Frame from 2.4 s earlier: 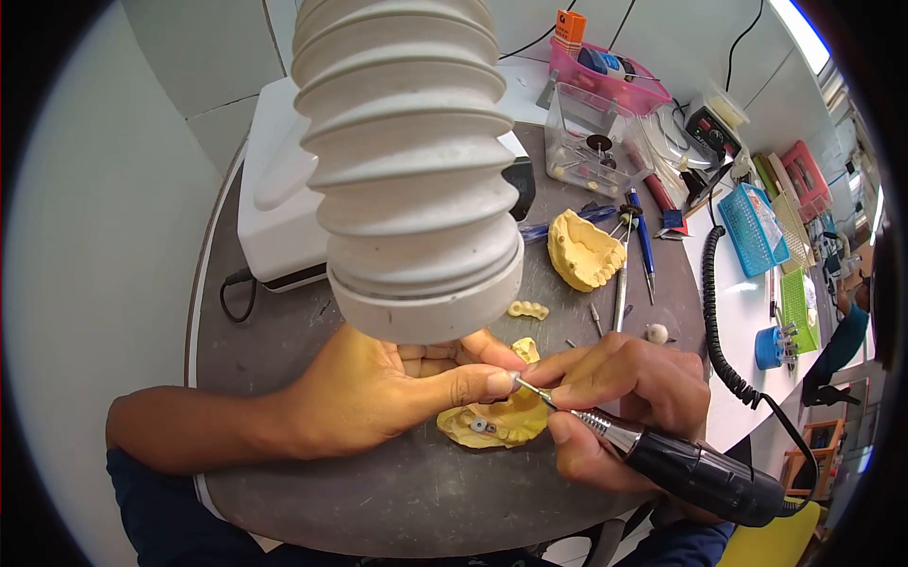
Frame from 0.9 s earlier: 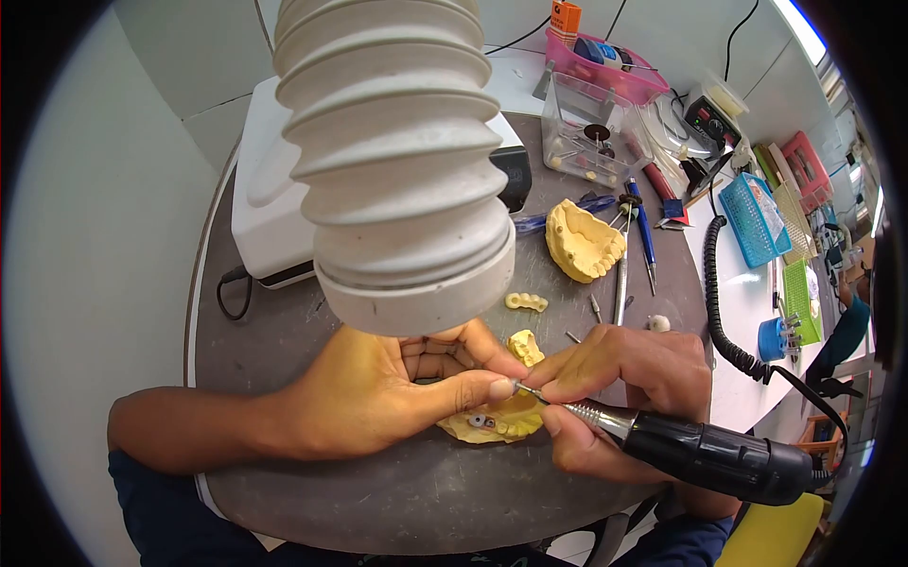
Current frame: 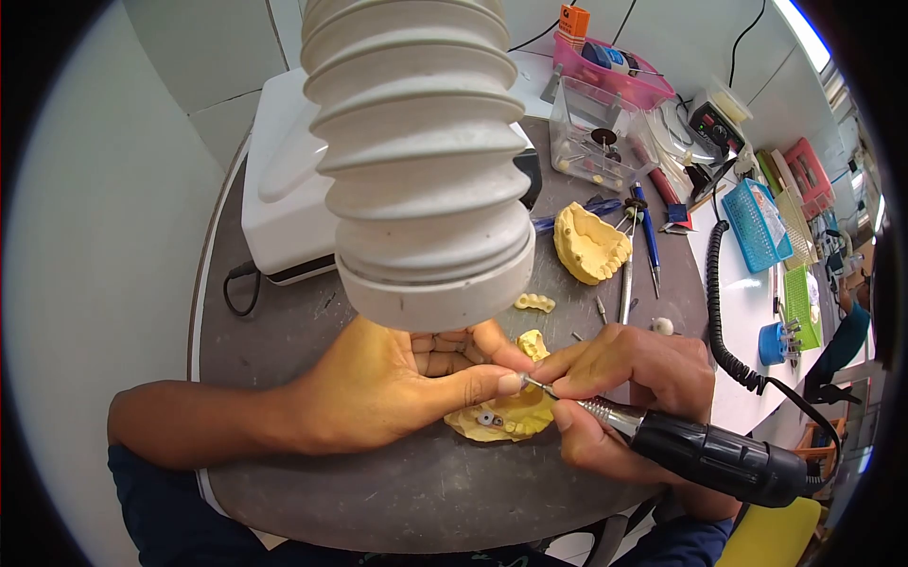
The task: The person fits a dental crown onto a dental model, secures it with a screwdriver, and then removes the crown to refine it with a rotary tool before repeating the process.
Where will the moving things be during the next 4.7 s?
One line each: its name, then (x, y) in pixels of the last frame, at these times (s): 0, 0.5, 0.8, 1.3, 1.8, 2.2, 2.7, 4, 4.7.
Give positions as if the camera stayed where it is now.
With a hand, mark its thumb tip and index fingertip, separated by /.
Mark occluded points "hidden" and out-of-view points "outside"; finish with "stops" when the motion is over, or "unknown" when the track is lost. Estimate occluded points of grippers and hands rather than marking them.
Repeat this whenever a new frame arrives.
black rotary handpiece: (688, 448) (687, 458) (690, 457) (683, 458) (691, 460) (802, 400) (788, 475) (679, 549) (687, 561)
small white dental crown: (522, 378) (522, 378) (523, 379) (522, 375) (524, 377) (538, 420) (532, 385) (526, 369) (527, 367)
left hand: (510, 383)/(522, 365) (509, 383)/(517, 365) (509, 385)/(514, 365) (512, 380)/(518, 362) (512, 379)/(522, 361) (524, 430)/(535, 407) (522, 393)/(532, 366) (522, 387)/(526, 347) (524, 379)/(526, 345)
right hand: (550, 410)/(573, 395) (547, 410)/(567, 386) (547, 413)/(570, 392) (547, 413)/(570, 392) (548, 412)/(570, 389) (707, 359)/(699, 372) (727, 387)/(674, 406) (538, 417)/(565, 391) (548, 422)/(579, 397)

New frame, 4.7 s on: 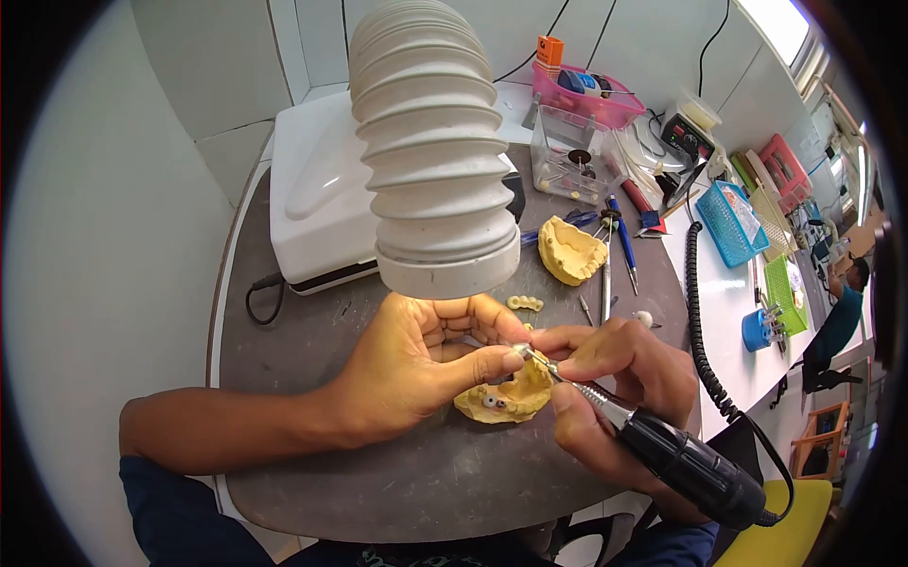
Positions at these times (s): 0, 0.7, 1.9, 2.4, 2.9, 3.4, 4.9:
black rotary handpiece: (670, 454) (660, 454) (768, 353) (673, 300) (650, 305) stops
small silver screwdriver: (587, 408) (587, 408) (587, 408) (587, 408) (586, 408) (567, 413) (533, 408)
left hand: (518, 360)/(518, 333) (519, 362)/(519, 336) (516, 345)/(521, 318) (510, 549)/(551, 544) (519, 382)/(517, 363) (498, 360)/(498, 347) (513, 374)/(510, 356)
right hand: (543, 395)/(566, 369) (540, 389)/(559, 365) (702, 321)/(686, 358) (665, 331)/(676, 322) (590, 408)/(607, 386) (575, 405)/(580, 395) (535, 408)/(555, 396)

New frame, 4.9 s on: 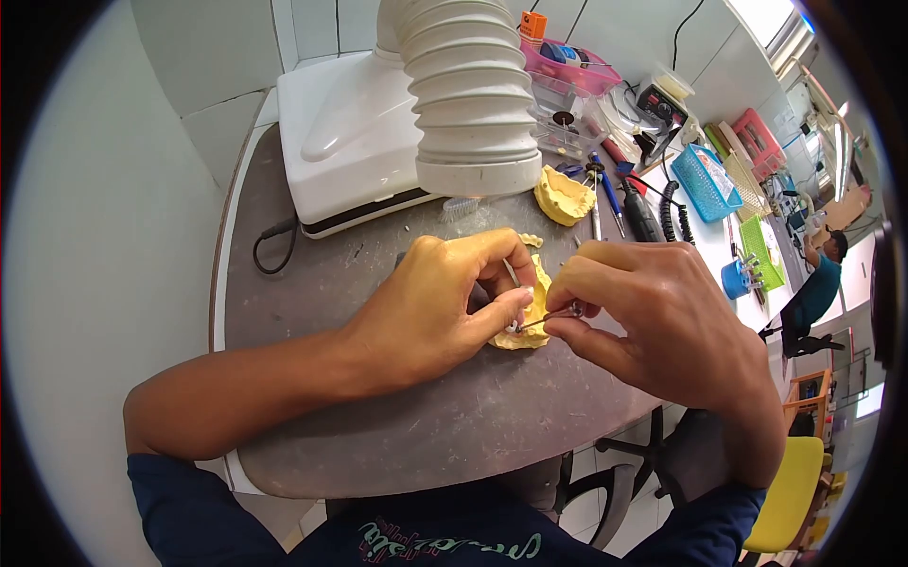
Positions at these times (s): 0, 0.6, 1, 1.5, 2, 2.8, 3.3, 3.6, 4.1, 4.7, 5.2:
small white dental crown: hidden hidden (506, 251) (490, 241) (494, 236) (530, 337) (522, 335) (518, 341) stops
small silver screwdriver: (558, 315) (618, 302) hidden hidden hidden (598, 328) stops
yellow horseshoe-shaped dental model: (528, 326) (528, 326) (528, 326) (528, 326) (528, 326) (554, 326) (552, 329) (551, 331) (549, 313) (550, 308) (553, 330)
left hand: (529, 294)/(524, 281) (518, 284)/(514, 270) (505, 252)/(499, 246) (491, 244)/(484, 237) (493, 235)/(489, 225) (520, 342)/(525, 326) (516, 346)/(524, 323) (512, 350)/(518, 331) stops
right hand: (556, 319)/(574, 305) (626, 303)/(626, 292) (561, 341)/(567, 306) (554, 296)/(553, 285) (517, 287)/(525, 276) (609, 314)/(628, 312) (594, 331)/(606, 327) (597, 329)/(590, 306) (557, 350)/(558, 329) (554, 360)/(546, 332) (616, 306)/(621, 300)

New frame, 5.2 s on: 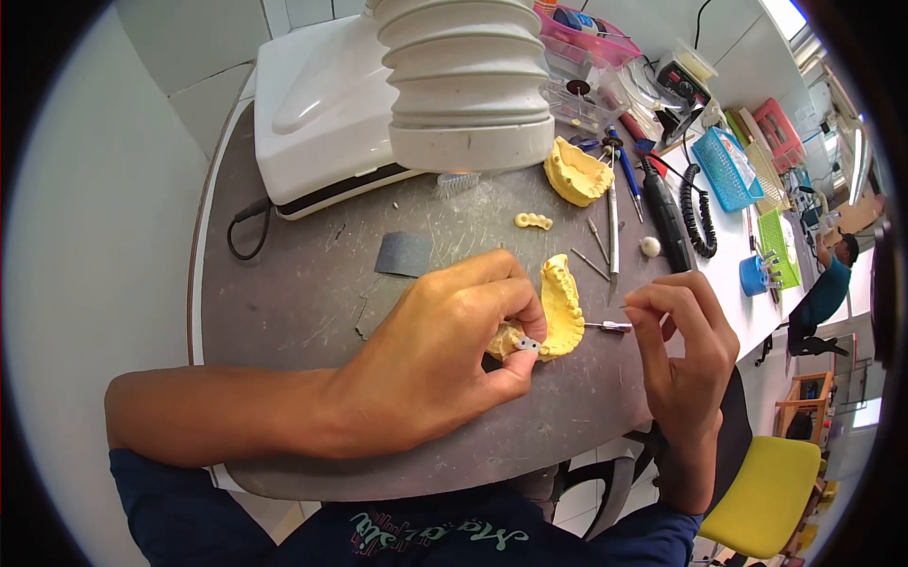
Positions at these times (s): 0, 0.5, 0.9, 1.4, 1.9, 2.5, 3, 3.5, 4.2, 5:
black rotary handpiece: (667, 224) (667, 224) (669, 227) (698, 219) (740, 288) (715, 359) (697, 396) (679, 411) (666, 423) (685, 421)
yellow horseshoe-shaped dental model: (559, 329) (562, 324) (561, 322) (556, 318) (559, 320) (553, 306) stops
right hand: (632, 304)/(638, 298) (678, 271)/(697, 270) (672, 273)/(702, 295) (711, 260)/(713, 278) (715, 308)/(660, 307) (574, 363)/(589, 340) (564, 376)/(586, 356) (537, 384)/(582, 358) (551, 376)/(568, 357) (565, 381)/(573, 355)

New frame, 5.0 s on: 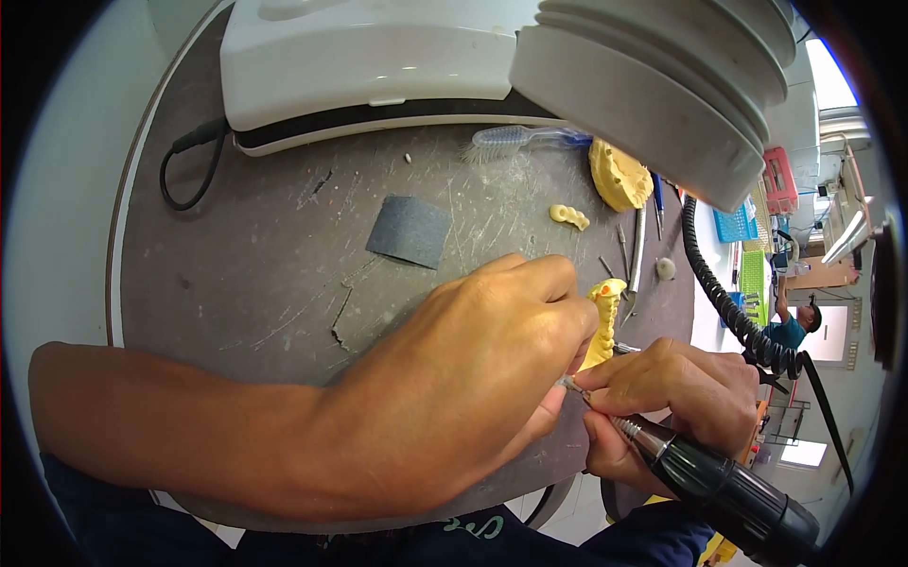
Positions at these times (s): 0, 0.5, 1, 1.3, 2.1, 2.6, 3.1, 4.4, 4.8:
black rotary handpiece: (712, 486) (725, 468) (731, 467) (714, 478) (726, 466) (737, 462) (717, 482) (717, 486) (706, 491)
right hand: (584, 416)/(606, 395) (578, 419)/(616, 394) (586, 412)/(612, 395) (570, 415)/(607, 396) (585, 409)/(604, 388) (596, 414)/(619, 399) (564, 421)/(611, 402) (578, 425)/(609, 402) (557, 425)/(604, 406)

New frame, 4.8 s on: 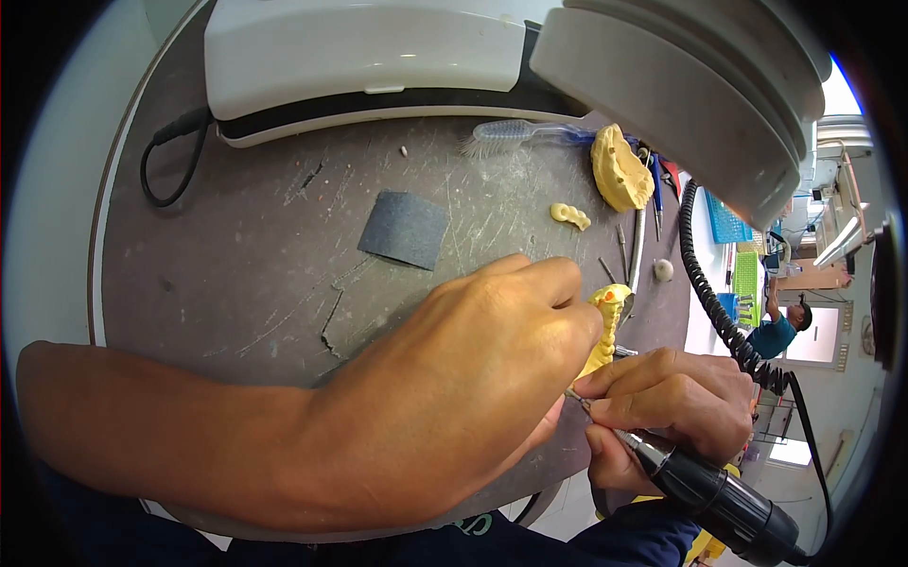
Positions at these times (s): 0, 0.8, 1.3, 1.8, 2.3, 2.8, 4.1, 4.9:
black rotary handpiece: (709, 496) (679, 514) (719, 497) (719, 490) (729, 472) (732, 466) (678, 287) (677, 273)
small white dental crown: (569, 391) (569, 392) (570, 387) (572, 384) (572, 386) hidden (547, 359) (575, 316)
yellow horseshoe-shaped dental model: (604, 342) (605, 341) (607, 338) (607, 335) (607, 336) (607, 335) (588, 355) (601, 351)
left hand: (545, 389)/(556, 359) (545, 387)/(557, 360) (549, 384)/(557, 358) (548, 382)/(558, 351) (549, 382)/(557, 351) (547, 385)/(552, 354) (529, 374)/(551, 352) (553, 330)/(570, 304)
right hand: (559, 430)/(607, 411) (568, 426)/(595, 419) (584, 426)/(611, 410) (570, 432)/(616, 406) (588, 412)/(611, 395) (590, 413)/(606, 392) (657, 349)/(666, 367) (651, 315)/(679, 349)

